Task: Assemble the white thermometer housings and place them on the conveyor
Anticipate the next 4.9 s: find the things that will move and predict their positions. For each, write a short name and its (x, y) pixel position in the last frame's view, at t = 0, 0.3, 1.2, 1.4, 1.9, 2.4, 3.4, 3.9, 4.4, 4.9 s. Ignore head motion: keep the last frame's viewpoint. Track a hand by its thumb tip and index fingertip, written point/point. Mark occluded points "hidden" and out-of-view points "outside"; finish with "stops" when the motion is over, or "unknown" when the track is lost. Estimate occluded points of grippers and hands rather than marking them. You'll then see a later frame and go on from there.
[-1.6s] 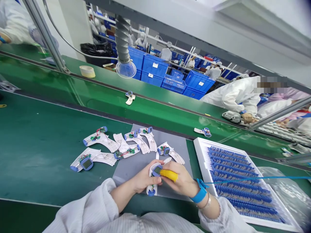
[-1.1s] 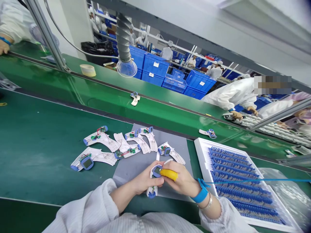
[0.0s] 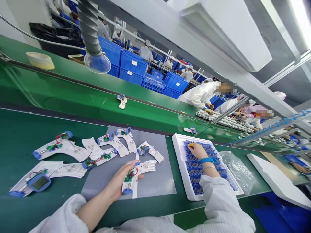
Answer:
white thermometer housing with blue display: (136, 173) (136, 174) (141, 169) (136, 172) (133, 165) (132, 166) (154, 122) (164, 123) (173, 123) (173, 123)
white thermometer housing with blue display: (122, 101) (122, 101) (122, 101) (122, 101) (122, 101) (122, 101) (122, 101) (155, 104) (129, 112) (121, 166)
small blue plastic trigger: hidden hidden (157, 162) (144, 174) (140, 164) (139, 166) hidden hidden hidden hidden
left hand: (136, 162)/(138, 161) (136, 162)/(139, 161) (138, 174)/(137, 157) (138, 177)/(137, 157) (137, 167)/(133, 154) (137, 167)/(133, 154) (135, 161)/(134, 159) unknown
right hand: (190, 147)/(189, 146) (186, 143)/(187, 143) (159, 155)/(156, 151) (143, 171)/(140, 164) (139, 169)/(140, 159) (140, 170)/(139, 163) (159, 128)/(159, 127) (158, 113)/(160, 113) (145, 122)/(138, 116) (131, 173)/(126, 160)

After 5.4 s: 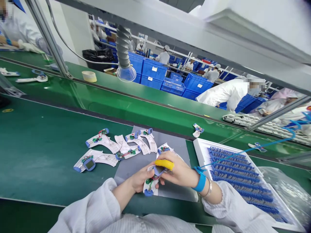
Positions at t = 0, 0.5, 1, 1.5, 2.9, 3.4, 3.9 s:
white thermometer housing with blue display: (154, 178) (151, 175) (151, 175) (149, 175) (151, 170) (149, 170) (156, 169)
left hand: (154, 171)/(163, 167) (155, 168)/(160, 163) (158, 173)/(162, 167) (159, 171)/(163, 168) (163, 175)/(162, 166) (162, 180)/(163, 166) (165, 176)/(164, 167)
right hand: (161, 173)/(156, 166) (163, 173)/(158, 168) (163, 165)/(159, 163) (162, 165)/(157, 164) (162, 173)/(157, 171) (163, 174)/(159, 171) (169, 173)/(166, 169)

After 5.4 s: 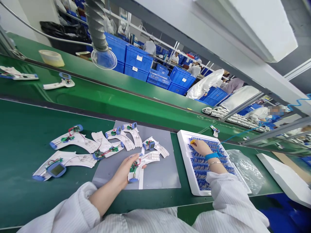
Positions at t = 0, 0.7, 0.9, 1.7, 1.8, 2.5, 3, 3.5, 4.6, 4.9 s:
white thermometer housing with blue display: (141, 164) (152, 179) (151, 179) (154, 180) (154, 182) (150, 185) (151, 185) (154, 186) (142, 164) (141, 164)
small blue plastic trigger: hidden hidden hidden hidden hidden (151, 172) (152, 173) (152, 174) (149, 167) (149, 166)
left hand: (140, 154)/(141, 154) (151, 185)/(156, 174) (151, 185)/(155, 173) (150, 193)/(157, 175) (150, 194)/(157, 176) (151, 194)/(157, 177) (151, 195)/(158, 177) (153, 199)/(157, 182) (142, 164)/(140, 150) (146, 166)/(139, 149)
right hand: (193, 144)/(191, 144) (173, 147)/(172, 144) (187, 142)/(187, 139) (176, 146)/(176, 146) (166, 160)/(166, 160) (156, 173)/(154, 172) (157, 170)/(150, 170) (152, 171)/(145, 170) (153, 167)/(149, 164) (152, 167)/(148, 163)

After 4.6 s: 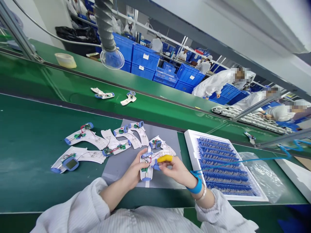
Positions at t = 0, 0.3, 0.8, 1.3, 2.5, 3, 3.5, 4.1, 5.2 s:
white thermometer housing with blue display: (149, 164) (148, 164) (147, 163) (145, 162) (186, 112) stops
white thermometer housing with blue display: (129, 98) (129, 98) (129, 98) (129, 98) (155, 100) (142, 96) (162, 118) (172, 130) (172, 130)
white thermometer housing with blue display: (103, 95) (103, 95) (103, 95) (103, 95) (103, 95) (125, 74) (147, 104) (154, 104) (150, 162)
small blue plastic trigger: (156, 166) (156, 166) (154, 163) (151, 159) hidden hidden hidden hidden hidden
right hand: (160, 167)/(156, 164) (159, 167)/(155, 163) (157, 167)/(153, 161) (157, 165)/(155, 156) (146, 106)/(149, 104) (144, 107)/(142, 103) (171, 131)/(166, 129) (158, 127)/(155, 122) (159, 168)/(151, 167)

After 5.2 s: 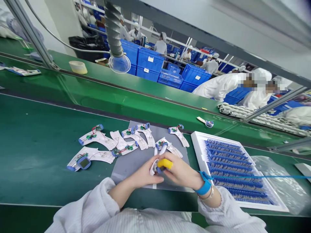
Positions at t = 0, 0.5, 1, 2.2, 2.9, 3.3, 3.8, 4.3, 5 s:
white thermometer housing with blue display: (157, 163) (152, 174) (151, 173) (152, 171) (155, 171) (155, 172) (161, 166) stops
left hand: (162, 180)/(163, 159) (158, 173)/(162, 164) (158, 170)/(161, 163) (158, 163)/(160, 160) (162, 175)/(160, 162) (164, 177)/(162, 166) (154, 159)/(155, 158) (154, 158)/(154, 157) (157, 160)/(156, 158)
right hand: (166, 170)/(159, 168) (162, 173)/(159, 163) (161, 171)/(158, 164) (166, 166)/(164, 163) (164, 172)/(161, 169) (162, 175)/(158, 173) (209, 148)/(207, 146) (202, 151)/(206, 151) (207, 151)/(207, 150)

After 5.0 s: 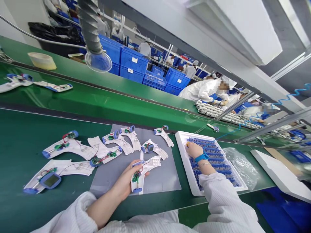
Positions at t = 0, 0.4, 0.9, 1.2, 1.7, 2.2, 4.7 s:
white thermometer housing with blue display: (143, 172) (142, 172) (143, 170) (144, 165) (140, 169) (139, 169) hidden
small blue plastic trigger: hidden hidden hidden (189, 146) (147, 167) (147, 169) hidden
left hand: (142, 163)/(141, 161) (143, 164)/(141, 161) (143, 164)/(140, 160) (144, 172)/(138, 154) (147, 171)/(139, 153) (146, 170)/(140, 154) unknown
right hand: (189, 148)/(188, 147) (190, 150)/(188, 148) (189, 150)/(189, 147) (184, 147)/(185, 145) (148, 171)/(148, 168) (148, 173)/(146, 168) (113, 104)/(113, 106)

